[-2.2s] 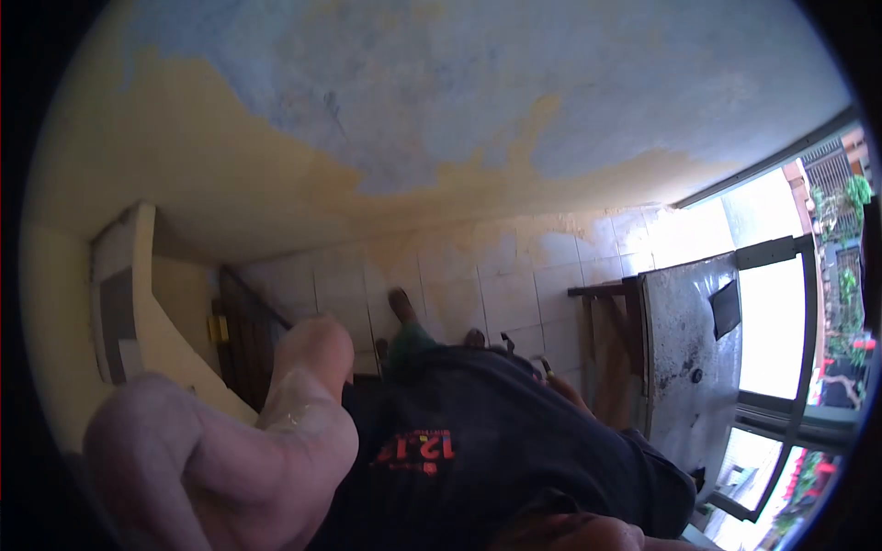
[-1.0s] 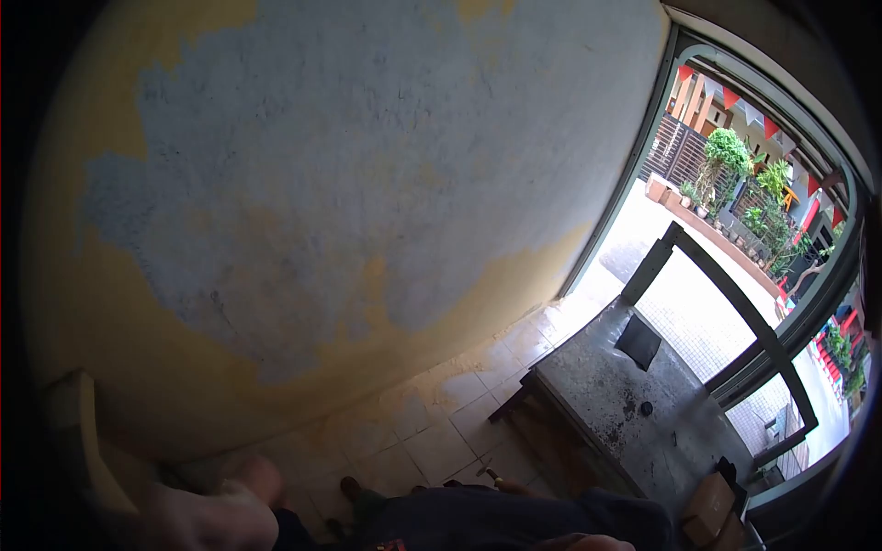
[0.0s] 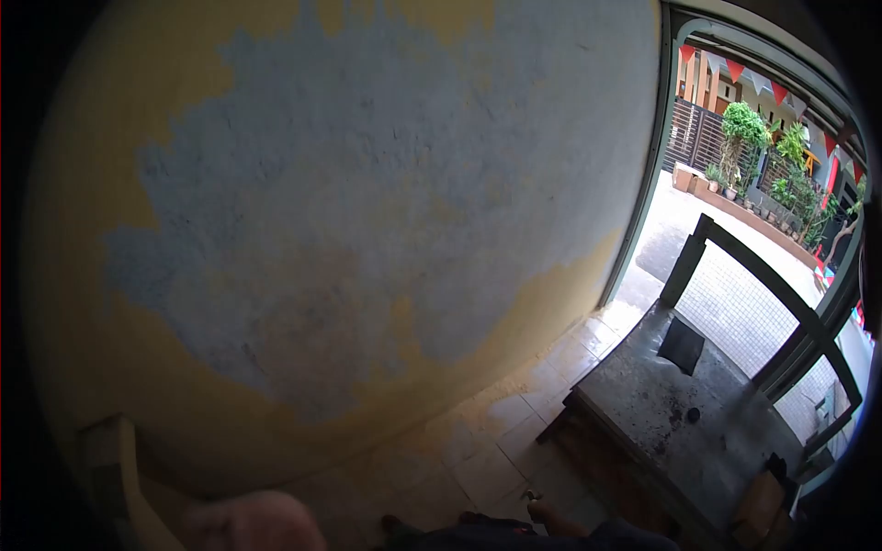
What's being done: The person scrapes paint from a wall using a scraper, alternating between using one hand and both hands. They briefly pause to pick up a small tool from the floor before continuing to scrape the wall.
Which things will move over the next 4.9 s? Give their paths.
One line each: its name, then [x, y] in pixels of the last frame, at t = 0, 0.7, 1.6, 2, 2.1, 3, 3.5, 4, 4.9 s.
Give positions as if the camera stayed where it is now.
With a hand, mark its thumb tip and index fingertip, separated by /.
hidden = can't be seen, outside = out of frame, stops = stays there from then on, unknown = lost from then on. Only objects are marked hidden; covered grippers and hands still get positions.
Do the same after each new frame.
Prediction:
paint scraper with black and yellow handle: [532, 500] [335, 472] [192, 421] [137, 372] [119, 359] [112, 337] [115, 336] [118, 340] [131, 352]
left hand: outside [321, 477]/[306, 449] [154, 429]/[168, 420] [87, 400]/[93, 391] [67, 386]/[74, 378] [68, 348]/[68, 348] [54, 363]/[64, 350] [57, 362]/[70, 351] [74, 373]/[86, 362]
right hand: [517, 502]/[519, 502] [332, 482]/[335, 471] [202, 436]/[206, 431] [139, 370]/[150, 377] [121, 353]/[132, 362] [113, 326]/[123, 338] [115, 324]/[124, 336] [120, 328]/[129, 342] [133, 341]/[141, 356]

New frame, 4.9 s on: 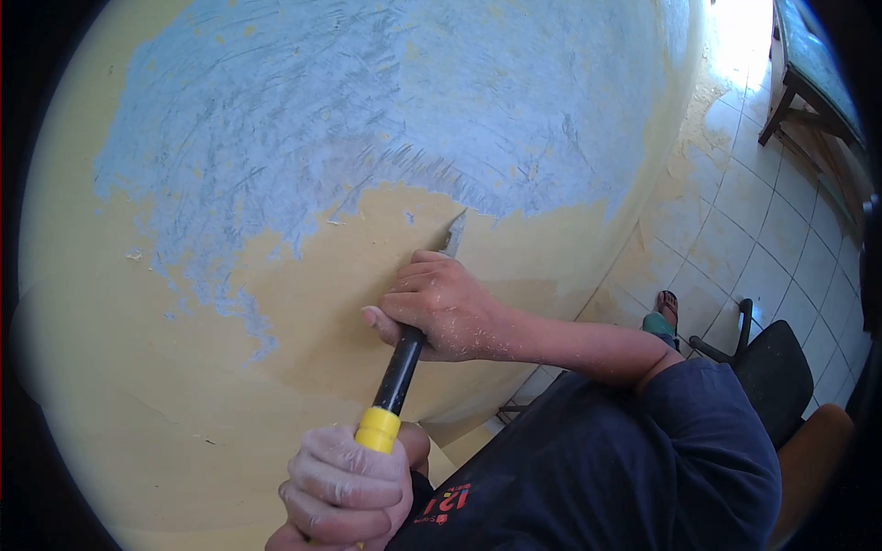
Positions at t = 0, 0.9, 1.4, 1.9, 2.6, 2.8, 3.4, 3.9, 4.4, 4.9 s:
paint scraper with black and yellow handle: [411, 342] [446, 332] [439, 338] [442, 314] [469, 318] [469, 322] [475, 327] [556, 334] [690, 304] [564, 298]
left hand: outside/[343, 549] [458, 502]/[430, 507] [442, 486]/[422, 493] [412, 540]/[396, 506] outside/[459, 502] [471, 530]/[462, 490] [496, 496]/[479, 477] [616, 421]/[616, 386] [616, 362]/[626, 341] [522, 279]/[548, 286]
right hand: [374, 316]/[415, 323] [407, 317]/[445, 324] [403, 321]/[441, 326] [411, 305]/[446, 312] [432, 309]/[464, 318] [432, 310]/[464, 319] [440, 311]/[471, 320] [611, 313]/[600, 326] [686, 337]/[664, 337] [597, 312]/[595, 320]

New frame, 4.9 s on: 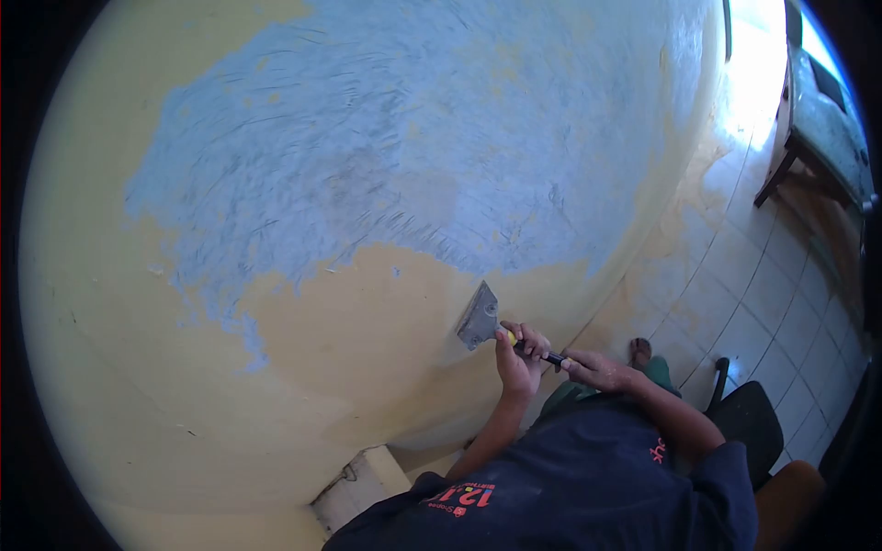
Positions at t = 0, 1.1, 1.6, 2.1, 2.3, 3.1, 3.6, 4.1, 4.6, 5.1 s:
paint scraper with black and yellow handle: [532, 350] [522, 352] [518, 354] [517, 353] [500, 347] [511, 349] [457, 349] [522, 353] [487, 346] [507, 359]
left hand: [494, 331]/[518, 338] [476, 334]/[507, 341] [478, 331]/[506, 342] [476, 330]/[505, 341] [450, 328]/[484, 337] [468, 330]/[500, 339] [392, 332]/[435, 337] [475, 331]/[506, 341] [431, 324]/[469, 334] [454, 340]/[491, 347]
right hand: [562, 366]/[560, 372] [546, 372]/[557, 374] [542, 372]/[551, 379] [541, 370]/[551, 377] [526, 361]/[540, 367] [540, 369]/[553, 371] [491, 368]/[510, 366] [545, 375]/[560, 380] [516, 367]/[533, 368] [533, 383]/[550, 382]

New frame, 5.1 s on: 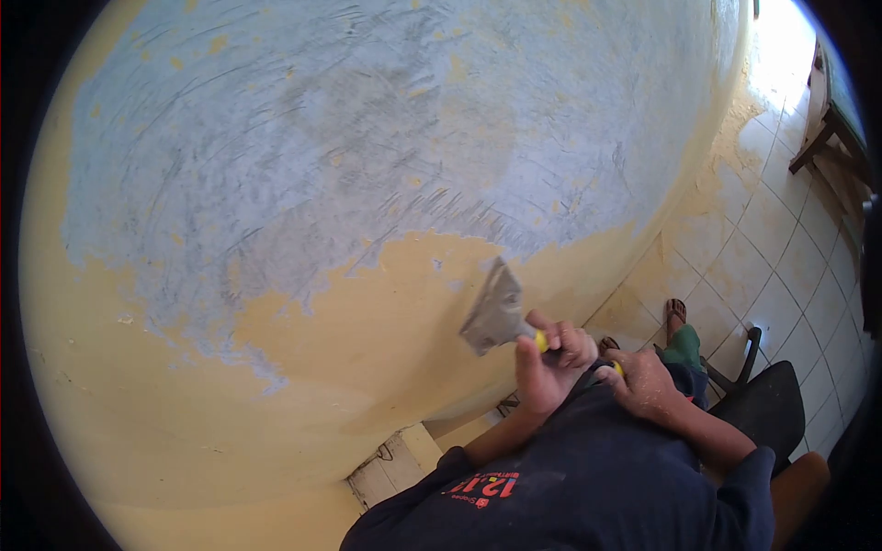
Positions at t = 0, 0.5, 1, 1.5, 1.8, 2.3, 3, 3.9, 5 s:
paint scraper with black and yellow handle: [565, 353] [558, 343] [536, 349] [565, 372] [578, 343] [544, 348] [553, 352] [561, 353] [559, 344]
left hand: [508, 340]/[550, 345] [506, 323]/[543, 334] [475, 324]/[524, 339] [495, 355]/[545, 361] [526, 321]/[564, 331] [479, 324]/[524, 334] [481, 333]/[530, 347] [485, 337]/[533, 345] [499, 324]/[541, 335]
right hand: [591, 376]/[606, 371] [584, 366]/[596, 366] [571, 375]/[587, 377] [613, 394]/[614, 387] [618, 366]/[625, 368] [588, 372]/[597, 371] [597, 382]/[607, 378] [603, 380]/[617, 374] [603, 371]/[619, 371]

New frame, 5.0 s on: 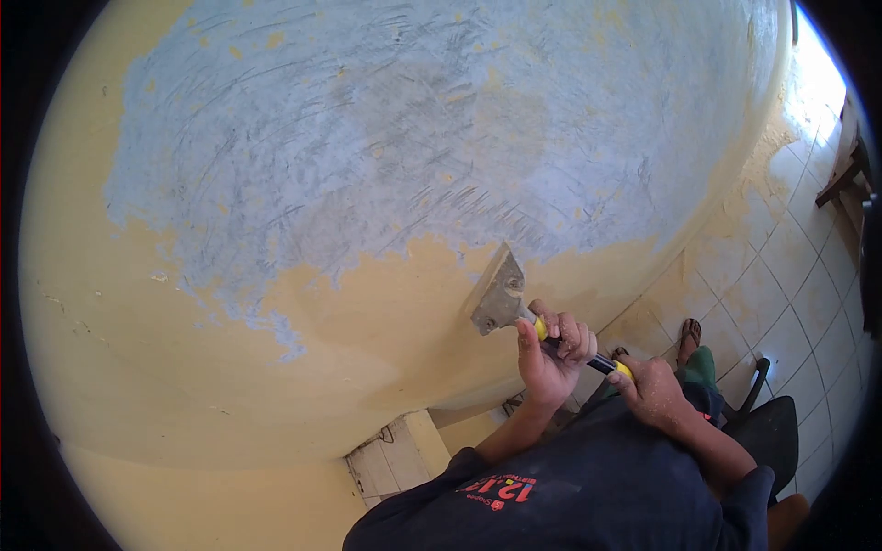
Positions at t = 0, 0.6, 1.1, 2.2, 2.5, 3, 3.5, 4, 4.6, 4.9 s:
paint scraper with black and yellow handle: [568, 346] [555, 349] [585, 347] [578, 343] [542, 359] [558, 351] [484, 360] [594, 340] [594, 349] [581, 346]
left hand: [513, 318]/[552, 334] [493, 314]/[534, 332] [534, 317]/[570, 333] [528, 313]/[563, 327] [472, 342]/[521, 350] [498, 325]/[537, 338] [401, 346]/[457, 355] [542, 315]/[577, 327] [538, 322]/[574, 335] [526, 317]/[562, 331]
right hand: [607, 377]/[623, 380] [593, 379]/[610, 380] [616, 376]/[627, 381] [608, 372]/[622, 373] [593, 379]/[611, 370] [592, 379]/[608, 378] [547, 386]/[568, 370] [625, 365]/[641, 369] [622, 375]/[636, 375] [611, 373]/[627, 376]

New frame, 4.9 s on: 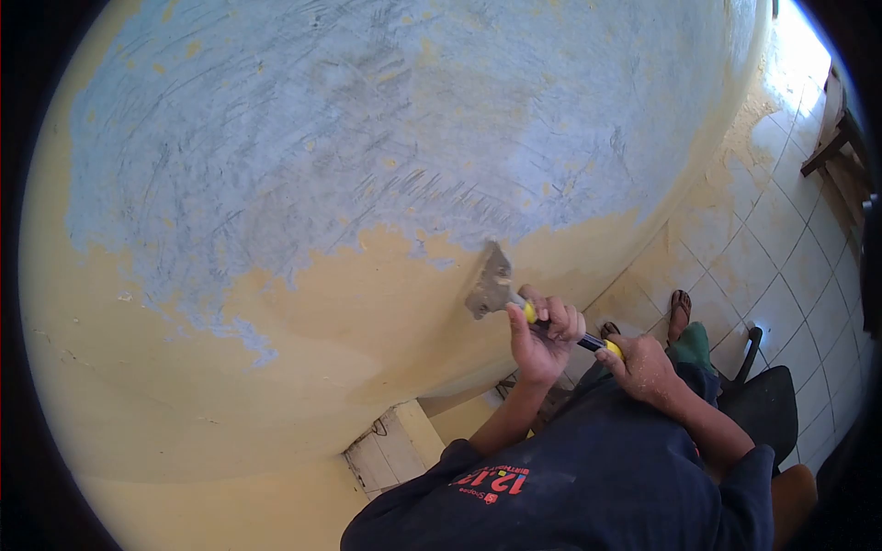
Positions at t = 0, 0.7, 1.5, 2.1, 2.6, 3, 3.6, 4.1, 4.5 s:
paint scraper with black and yellow handle: [560, 329] [536, 332] [532, 332] [532, 353] [465, 348] [514, 366] [498, 362] [437, 366] [521, 360]
left hand: [498, 303]/[536, 315] [471, 309]/[513, 323] [463, 306]/[507, 321] [457, 331]/[504, 343] [379, 334]/[430, 344] [439, 341]/[485, 354] [422, 332]/[464, 347] [348, 350]/[400, 359] [443, 335]/[487, 337]
right hand: [593, 355]/[612, 356] [578, 359]/[597, 360] [577, 362]/[595, 364] [576, 378]/[596, 378] [528, 372]/[557, 371] [562, 395]/[573, 391] [548, 391]/[558, 392] [523, 392]/[544, 390] [568, 388]/[581, 386]

